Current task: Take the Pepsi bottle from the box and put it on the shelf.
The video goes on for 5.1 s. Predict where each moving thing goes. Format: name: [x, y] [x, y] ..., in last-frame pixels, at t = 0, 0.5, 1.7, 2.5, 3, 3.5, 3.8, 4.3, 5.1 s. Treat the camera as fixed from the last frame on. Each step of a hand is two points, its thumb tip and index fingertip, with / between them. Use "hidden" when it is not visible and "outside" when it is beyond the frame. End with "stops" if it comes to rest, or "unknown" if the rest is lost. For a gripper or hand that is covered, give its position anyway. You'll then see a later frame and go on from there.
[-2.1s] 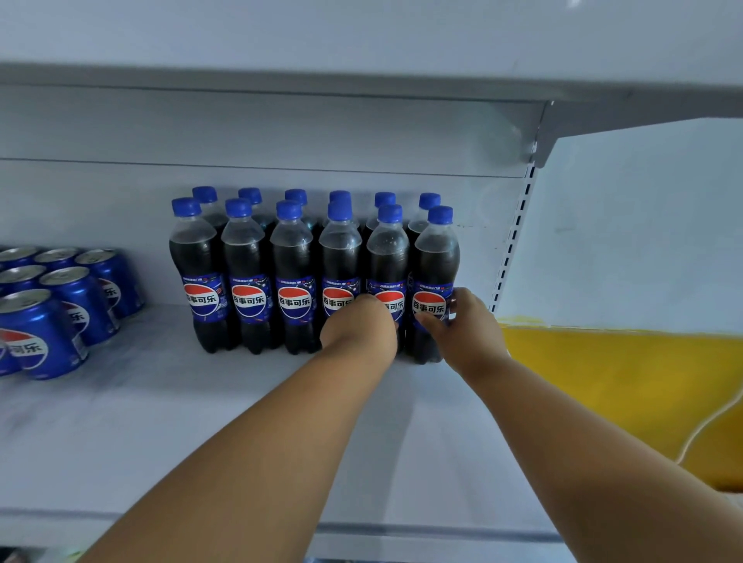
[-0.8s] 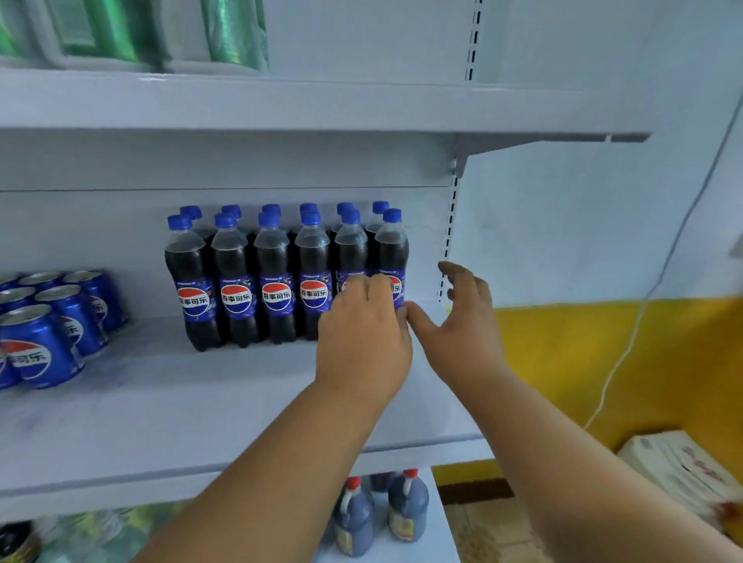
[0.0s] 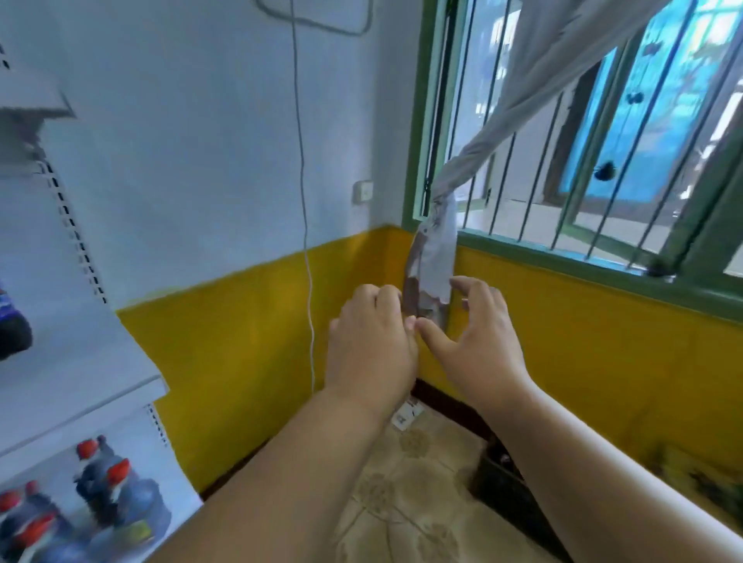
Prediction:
Pepsi bottle with blue cap: hidden hidden hidden hidden [513, 436] [513, 436] [508, 442] [514, 419] [550, 245]
Pepsi bottle with blue cap: hidden hidden hidden [522, 447] [522, 447] [522, 447] [521, 445] [530, 427] [578, 237]
left hand: [413, 303]/[399, 282] [666, 382]/[641, 353] [602, 330]/[588, 322] [543, 407]/[535, 406] [518, 438]/[514, 446] [516, 429]/[516, 443] [517, 437]/[515, 448] [520, 415]/[520, 424] [559, 234]/[554, 246]
right hand: [416, 313]/[452, 269] [671, 392]/[720, 364] [603, 333]/[626, 324] [542, 426]/[556, 435] [508, 454]/[521, 468] [520, 439]/[517, 451] [520, 441]/[537, 451] [539, 425]/[529, 438] [584, 254]/[568, 251]

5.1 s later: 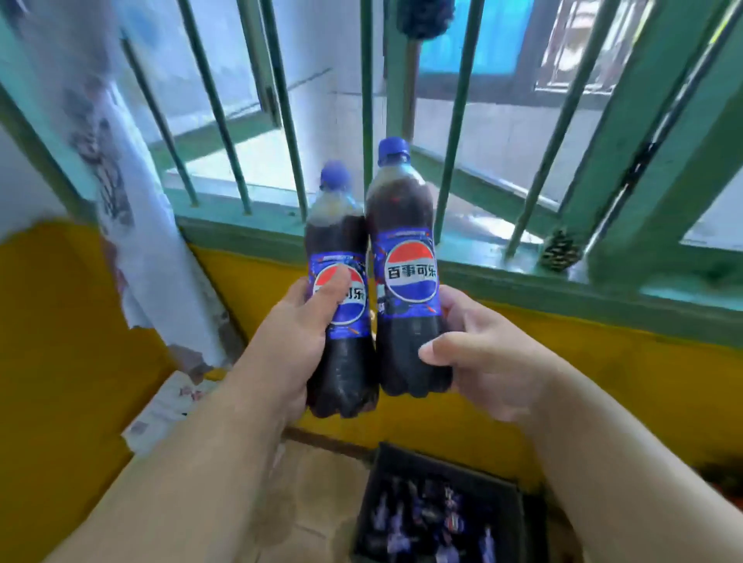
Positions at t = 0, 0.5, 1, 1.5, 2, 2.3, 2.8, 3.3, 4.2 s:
Pepsi bottle with blue cap: [340, 296] outside hidden hidden hidden hidden hidden hidden hidden
Pepsi bottle with blue cap: [405, 270] [387, 78] [420, 29] hidden hidden hidden hidden hidden hidden
left hand: [352, 269]/[359, 284] [277, 24]/[318, 95] [262, 39]/[289, 79] unknown
right hand: [424, 359]/[389, 309] [384, 83]/[365, 125] [403, 3]/[362, 90] unknown

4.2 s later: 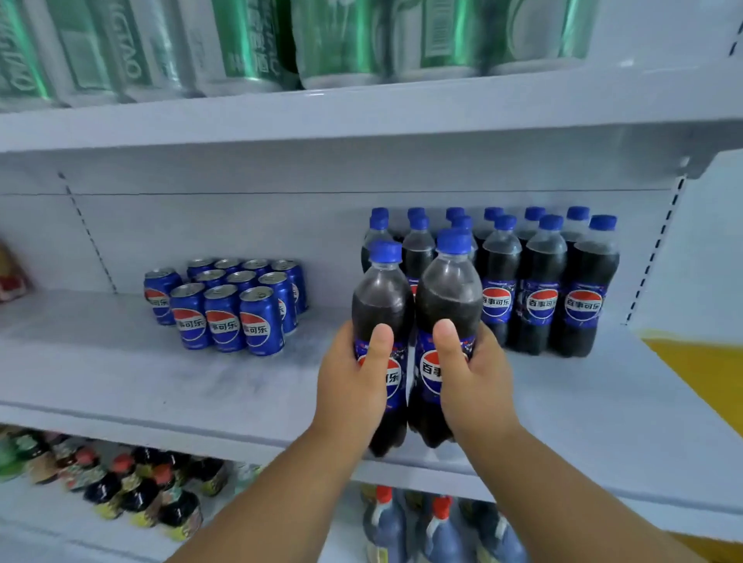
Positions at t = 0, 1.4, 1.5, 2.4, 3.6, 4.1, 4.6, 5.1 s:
Pepsi bottle with blue cap: [382, 348] [372, 296] [373, 296] [381, 299] [381, 321] [381, 321] hidden hidden
Pepsi bottle with blue cap: [446, 339] [416, 297] [419, 298] [421, 299] [417, 301] [417, 301] hidden hidden
left hand: [382, 324]/[391, 325] [370, 283]/[375, 297] [378, 291]/[369, 301] [392, 322]/[374, 299] outside unknown
right hand: [437, 315]/[435, 318] [403, 293]/[415, 293] [406, 307]/[428, 303] [403, 324]/[427, 310] outside unknown

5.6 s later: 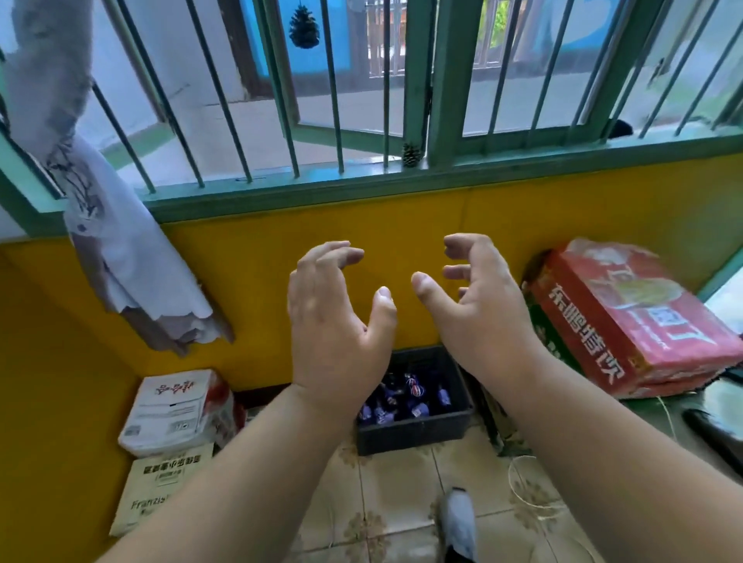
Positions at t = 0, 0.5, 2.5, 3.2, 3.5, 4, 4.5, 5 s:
Pepsi bottle with blue cap: hidden hidden [381, 405] [377, 392] [380, 384] [389, 280] [362, 87] outside
Pepsi bottle with blue cap: hidden [414, 390] [414, 390] [405, 392] [404, 379] [420, 285] [400, 100] outside
left hand: [384, 284]/[360, 252] [403, 214]/[389, 199] [374, 385]/[370, 383] [383, 382]/[383, 394] [388, 376]/[386, 384] [398, 271]/[396, 279] [383, 75]/[372, 81] outside
right hand: [414, 270]/[442, 232] [418, 206]/[427, 187] [383, 389]/[393, 402] [398, 400]/[401, 380] [399, 387]/[405, 373] [422, 257]/[410, 270] [389, 72]/[379, 82] outside

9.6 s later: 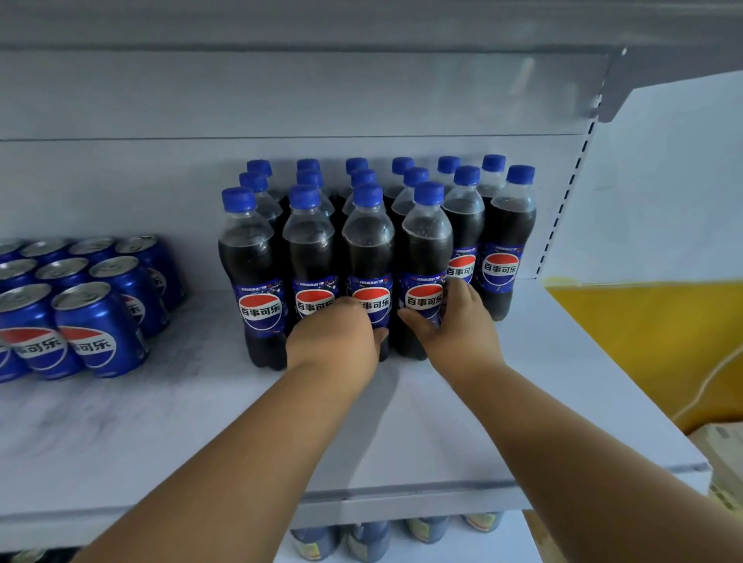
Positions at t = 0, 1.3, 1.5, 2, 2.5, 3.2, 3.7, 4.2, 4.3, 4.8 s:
left hand: [382, 327]/[346, 317] [615, 358]/[597, 311] outside unknown
right hand: [402, 311]/[433, 292] [626, 328]/[680, 268] outside unknown

